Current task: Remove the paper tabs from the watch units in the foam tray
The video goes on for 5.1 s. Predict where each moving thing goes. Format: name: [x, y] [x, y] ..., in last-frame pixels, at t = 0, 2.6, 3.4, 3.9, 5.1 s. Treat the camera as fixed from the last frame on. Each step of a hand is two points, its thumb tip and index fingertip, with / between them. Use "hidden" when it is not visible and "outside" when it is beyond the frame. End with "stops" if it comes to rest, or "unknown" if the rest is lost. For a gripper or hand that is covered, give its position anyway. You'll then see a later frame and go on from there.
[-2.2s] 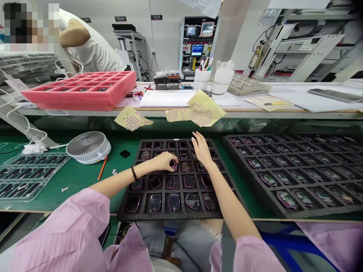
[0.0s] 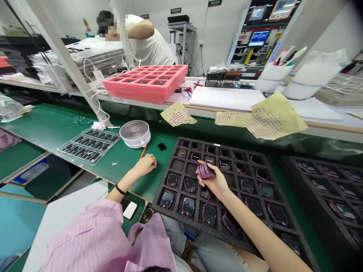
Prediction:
stack of purple watch units: [206, 172] [210, 168] [215, 171] [211, 171] [228, 164]
left hand: [154, 165]/[155, 167] [209, 166]/[203, 166] [208, 167]/[208, 170] [159, 159]/[157, 160] [226, 157]/[226, 156]

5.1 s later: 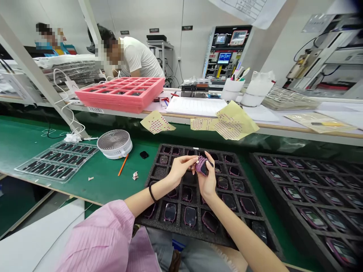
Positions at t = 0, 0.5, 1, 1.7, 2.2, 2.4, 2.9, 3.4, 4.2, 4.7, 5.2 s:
stack of purple watch units: [202, 165] [204, 168] [195, 169] [193, 170] [197, 168] [198, 168] [198, 169] [195, 172] [182, 179] stops
left hand: [199, 159]/[200, 159] [200, 162]/[202, 160] [181, 170]/[185, 163] [148, 164]/[146, 165] [194, 165]/[194, 160] [196, 166]/[196, 161] [194, 166]/[196, 162] [189, 183]/[194, 168] [141, 174]/[140, 177] [178, 178]/[182, 178] [179, 177]/[182, 179]
right hand: [206, 161]/[205, 153] [206, 164]/[208, 155] [197, 164]/[198, 154] [196, 164]/[193, 155] [200, 163]/[198, 153] [201, 163]/[201, 152] [200, 165]/[203, 154] [196, 166]/[199, 156] [183, 170]/[179, 168] [182, 170]/[179, 173] [182, 171]/[177, 176]

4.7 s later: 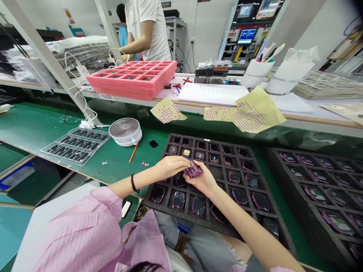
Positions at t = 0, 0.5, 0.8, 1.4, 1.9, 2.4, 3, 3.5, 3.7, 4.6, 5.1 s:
stack of purple watch units: [193, 170] [193, 172] [189, 176] [205, 159] [206, 162] [213, 158] [210, 158] [209, 159] [208, 161] [205, 164] [203, 165]
left hand: [188, 168]/[192, 168] [190, 167]/[193, 170] [190, 173]/[190, 170] [203, 169]/[210, 156] [210, 170]/[213, 157] [199, 147]/[196, 145] [197, 150]/[201, 146] [197, 151]/[199, 147] [195, 151]/[197, 147] [176, 159]/[180, 157] [189, 168]/[193, 153]
right hand: [192, 161]/[189, 163] [192, 161]/[187, 166] [188, 166]/[183, 174] [199, 157]/[203, 144] [204, 163]/[201, 157] [209, 155]/[208, 151] [206, 157]/[205, 153] [205, 158]/[204, 153] [204, 158]/[203, 154] [199, 163]/[200, 158] [198, 165]/[197, 158]

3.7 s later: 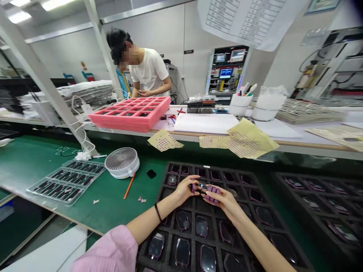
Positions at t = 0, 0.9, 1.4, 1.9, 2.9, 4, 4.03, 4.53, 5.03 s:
stack of purple watch units: [212, 194] [209, 199] [207, 200] [206, 197] hidden hidden hidden hidden hidden
stack of purple watch units: hidden hidden hidden hidden hidden [239, 208] [240, 208] [207, 210] [205, 217]
left hand: [197, 183]/[199, 177] [176, 193]/[181, 190] [191, 205]/[195, 186] [205, 207]/[208, 192] [177, 204]/[182, 196] [145, 201]/[143, 202] [145, 200]/[143, 202] [166, 205]/[171, 204] [197, 211]/[192, 211]
right hand: [207, 192]/[206, 186] [203, 199]/[202, 191] [201, 202]/[199, 191] [216, 184]/[208, 185] [259, 204]/[265, 216] [230, 203]/[234, 199] [231, 202]/[234, 199] [211, 205]/[208, 196] [204, 211]/[204, 196]

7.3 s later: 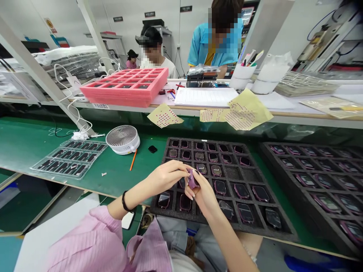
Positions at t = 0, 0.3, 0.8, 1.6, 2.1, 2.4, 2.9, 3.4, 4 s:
stack of purple watch units: [192, 179] [192, 181] [195, 186] [202, 172] [204, 162] [206, 165] [208, 167] [207, 168] [210, 161]
left hand: [184, 175]/[190, 176] [184, 182]/[190, 183] [186, 192]/[199, 195] [202, 185]/[207, 155] [202, 167]/[208, 156] [208, 171]/[215, 156] [207, 176]/[217, 160] [209, 176]/[219, 160] [201, 167]/[212, 153]
right hand: [192, 171]/[185, 167] [191, 172]/[183, 167] [191, 175]/[182, 173] [198, 168]/[199, 157] [202, 161]/[201, 148] [208, 163]/[203, 154] [206, 170]/[201, 163] [206, 170]/[202, 163] [208, 161]/[204, 157]

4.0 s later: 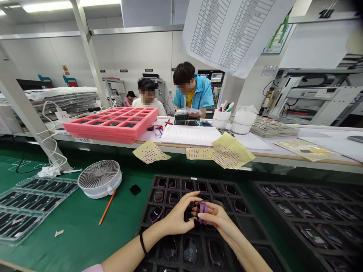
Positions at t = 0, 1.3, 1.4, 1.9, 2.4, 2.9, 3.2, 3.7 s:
stack of purple watch units: [201, 212] [201, 211] [200, 210] [202, 206] [205, 203] [218, 213] [243, 223] [252, 229]
left hand: [192, 221]/[203, 202] [187, 200]/[189, 198] [187, 200]/[189, 198] [191, 197]/[188, 194] [199, 212]/[201, 196] [211, 216]/[218, 203] [233, 223]/[243, 212] [240, 229]/[251, 217]
right hand: [199, 215]/[195, 205] [197, 214]/[194, 204] [197, 213]/[194, 203] [198, 211]/[195, 200] [204, 213]/[202, 200] [222, 227]/[214, 208] [249, 237]/[237, 214] [260, 245]/[245, 221]

